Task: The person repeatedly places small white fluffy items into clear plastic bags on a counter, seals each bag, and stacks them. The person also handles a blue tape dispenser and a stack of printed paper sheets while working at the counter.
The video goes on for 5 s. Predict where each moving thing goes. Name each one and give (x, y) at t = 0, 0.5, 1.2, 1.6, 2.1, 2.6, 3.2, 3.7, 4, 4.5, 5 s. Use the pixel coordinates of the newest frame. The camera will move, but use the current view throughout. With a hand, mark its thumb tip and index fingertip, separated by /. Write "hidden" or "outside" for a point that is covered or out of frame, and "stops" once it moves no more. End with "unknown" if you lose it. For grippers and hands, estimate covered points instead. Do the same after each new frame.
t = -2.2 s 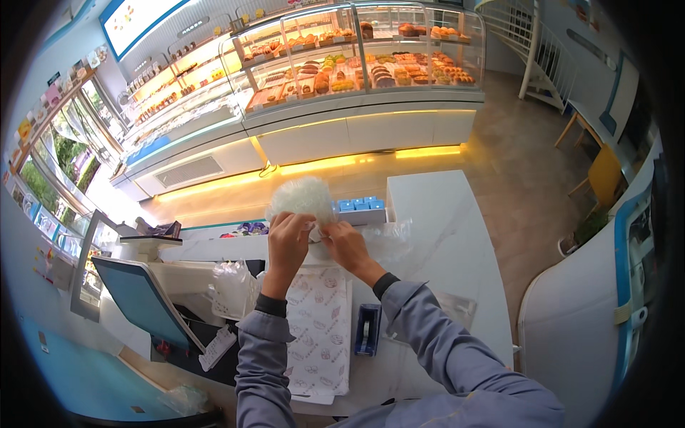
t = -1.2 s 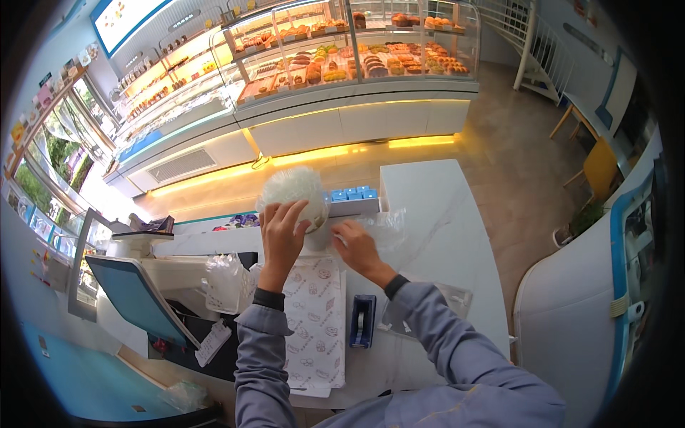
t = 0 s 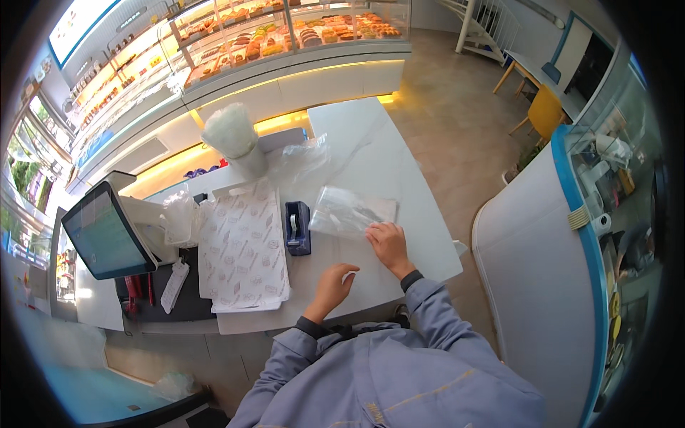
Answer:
clear plastic bag: (354, 215) (357, 216) (385, 232) (415, 241) (386, 245) (382, 248) (386, 254) (388, 260) (377, 264) (377, 267) (382, 269)
left hand: (354, 276)/(358, 270) (331, 251)/(319, 229) (358, 263)/(365, 247) (370, 267)/(367, 231) (373, 260)/(378, 244) (337, 238)/(329, 220) (335, 245)/(327, 222) (331, 244)/(331, 238) (362, 252)/(362, 245) stops
right hand: (369, 233)/(370, 230) (375, 228)/(374, 223) (410, 239)/(411, 236) (450, 233)/(451, 228) (421, 232)/(425, 221) (411, 250)/(425, 224) (422, 248)/(432, 218) (428, 240)/(431, 228) (376, 254)/(377, 245) (376, 251)/(377, 247) (388, 254)/(387, 248)

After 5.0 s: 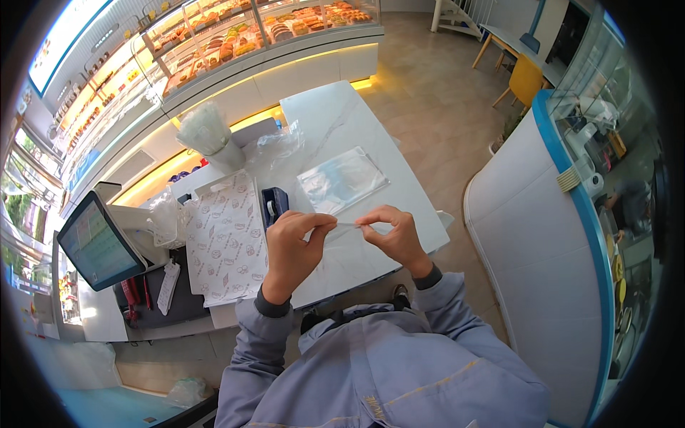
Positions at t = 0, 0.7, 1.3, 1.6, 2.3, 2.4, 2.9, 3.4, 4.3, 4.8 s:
clear plastic bag: (346, 238) (349, 242) (349, 236) (364, 240) (365, 250) (365, 249) (375, 254) (368, 251) (377, 214) (365, 234)
left hand: (327, 224)/(331, 219) (310, 218)/(313, 214) (297, 226)/(296, 208) (362, 234)/(363, 225) (350, 239)/(353, 232) (343, 238)/(345, 231) (356, 242)/(358, 232) (342, 246)/(349, 238) (312, 218)/(314, 210) (332, 272)/(338, 265)
right hand: (363, 228)/(361, 222) (386, 230)/(384, 228) (403, 217)/(399, 210) (379, 231)/(374, 223) (380, 241)/(375, 236) (387, 241)/(383, 237) (393, 244)/(390, 238) (394, 245)/(392, 240) (428, 180)/(429, 178) (414, 243)/(412, 239)

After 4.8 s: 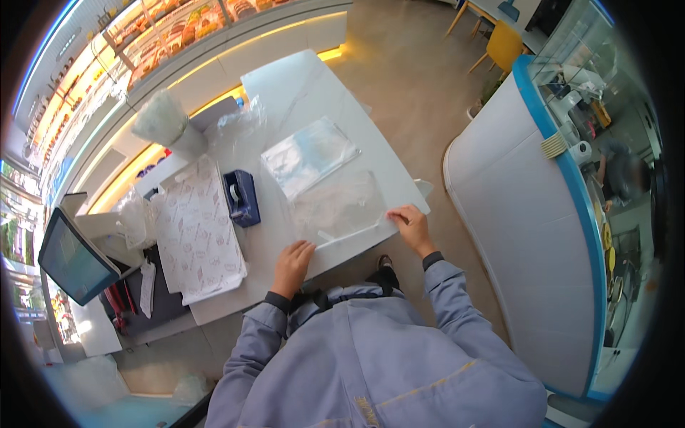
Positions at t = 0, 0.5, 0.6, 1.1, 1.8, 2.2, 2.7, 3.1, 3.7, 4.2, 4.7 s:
left hand: (307, 253)/(312, 245) (309, 248)/(307, 247) (308, 247)/(305, 244) (308, 238)/(303, 240) (330, 246)/(340, 233) (330, 247)/(341, 232) (328, 249)/(340, 234) (326, 250)/(341, 234) (327, 248)/(341, 234) (295, 258)/(303, 246) (218, 210)/(217, 193)
right hand: (392, 215)/(390, 212) (386, 217)/(389, 215) (385, 216)/(389, 215) (381, 212)/(388, 211) (381, 215)/(386, 209) (344, 234)/(347, 218) (368, 226)/(374, 209) (387, 219)/(390, 204) (353, 225)/(355, 222) (355, 226)/(357, 223) (347, 227)/(351, 223)

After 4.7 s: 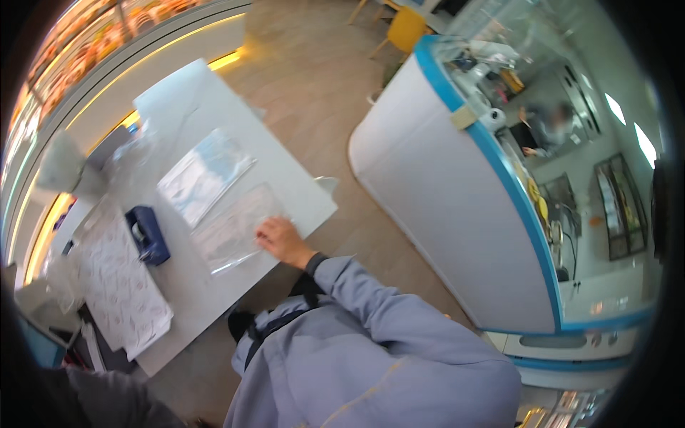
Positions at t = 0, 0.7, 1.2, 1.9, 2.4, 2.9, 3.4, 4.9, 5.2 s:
clear plastic bag: (238, 231) (231, 234) (239, 230) (240, 231) (241, 230) (238, 225) (240, 225) (253, 219) (249, 219)
left hand: (125, 257)/(119, 240) (130, 242)/(124, 223) (254, 272)/(255, 255) (245, 274)/(239, 260) (251, 264)/(248, 252) (238, 250)/(239, 243) (238, 248)/(237, 242) (232, 253)/(231, 248) (228, 256)/(226, 251)
right hand: (258, 242)/(261, 237) (254, 243)/(257, 238) (261, 243)/(263, 238) (260, 243)/(262, 238) (267, 249)/(261, 239) (265, 232)/(263, 227) (271, 218)/(273, 210) (290, 212)/(286, 208) (288, 211)/(285, 207)

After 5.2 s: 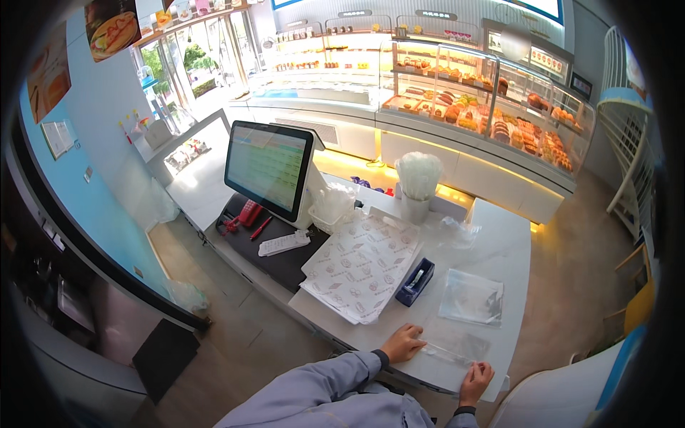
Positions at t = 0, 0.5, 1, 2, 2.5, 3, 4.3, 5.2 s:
clear plastic bag: (455, 347) (457, 349) (444, 347) (441, 342) (439, 343) (446, 336) (450, 353) (450, 355)
left hand: (421, 346)/(424, 343) (429, 355)/(439, 348) (431, 353)/(437, 351) (426, 352)/(435, 349) (419, 347)/(424, 343) (435, 347)/(439, 344) (439, 355)/(443, 351) (440, 356)/(444, 352)

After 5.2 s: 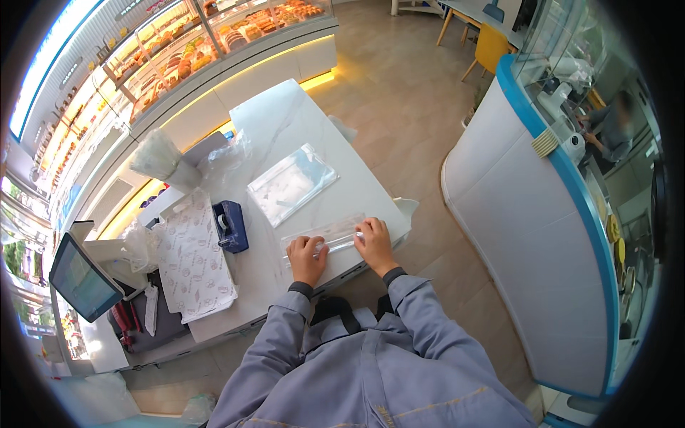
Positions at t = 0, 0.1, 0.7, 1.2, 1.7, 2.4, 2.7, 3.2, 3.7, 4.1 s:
clear plastic bag: (330, 239) (329, 238) (329, 239) (331, 239) (326, 242) (327, 242) (327, 244) (326, 243) (323, 244) (328, 257)
left hand: (325, 248)/(323, 242) (324, 249)/(324, 243) (327, 248)/(326, 246) (319, 252)/(318, 249) (297, 262)/(295, 258) (293, 267)/(292, 261) (293, 268)/(290, 263) (291, 268)/(289, 264) (345, 260)/(347, 245) (354, 275)/(351, 256)
right hand: (356, 237)/(358, 229) (354, 238)/(355, 230) (349, 243)/(347, 238) (365, 238)/(364, 234) (366, 238)/(363, 234) (367, 238)/(365, 234) (366, 238)/(364, 234) (366, 239)/(364, 234) (365, 239)/(363, 234) (370, 257)/(364, 241)

